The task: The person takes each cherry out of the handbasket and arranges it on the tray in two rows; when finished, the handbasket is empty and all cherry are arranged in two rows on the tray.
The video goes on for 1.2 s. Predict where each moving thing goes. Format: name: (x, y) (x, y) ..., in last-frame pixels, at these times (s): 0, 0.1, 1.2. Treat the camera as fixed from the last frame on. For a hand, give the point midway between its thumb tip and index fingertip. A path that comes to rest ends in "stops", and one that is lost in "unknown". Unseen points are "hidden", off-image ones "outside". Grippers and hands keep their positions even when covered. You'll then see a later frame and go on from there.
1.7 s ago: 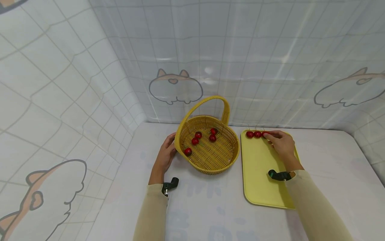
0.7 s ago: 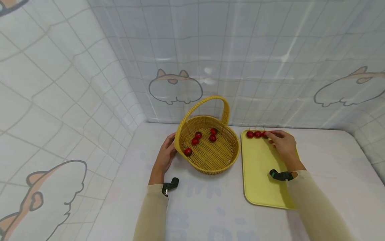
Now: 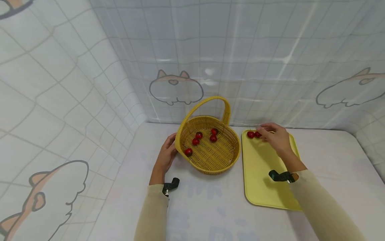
right hand: (255, 128) (253, 127) (204, 131)

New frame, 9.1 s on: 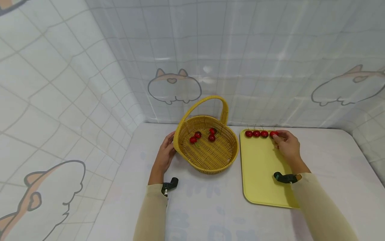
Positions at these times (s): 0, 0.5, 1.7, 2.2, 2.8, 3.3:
right hand: (271, 134) (270, 133) (274, 132) (273, 132) (253, 127) (221, 128)

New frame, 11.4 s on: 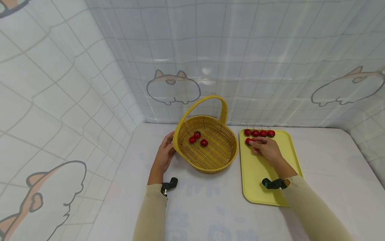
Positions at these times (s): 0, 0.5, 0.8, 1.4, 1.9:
right hand: (248, 141) (250, 140) (250, 140) (238, 134) (218, 131)

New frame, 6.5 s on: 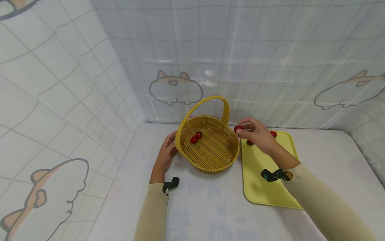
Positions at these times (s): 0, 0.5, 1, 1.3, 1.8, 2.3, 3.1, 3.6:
red cherry: (238, 129) (253, 132) (262, 136) (261, 137) (260, 140) stops
right hand: (233, 128) (248, 132) (257, 136) (258, 138) (257, 139) (257, 140) stops

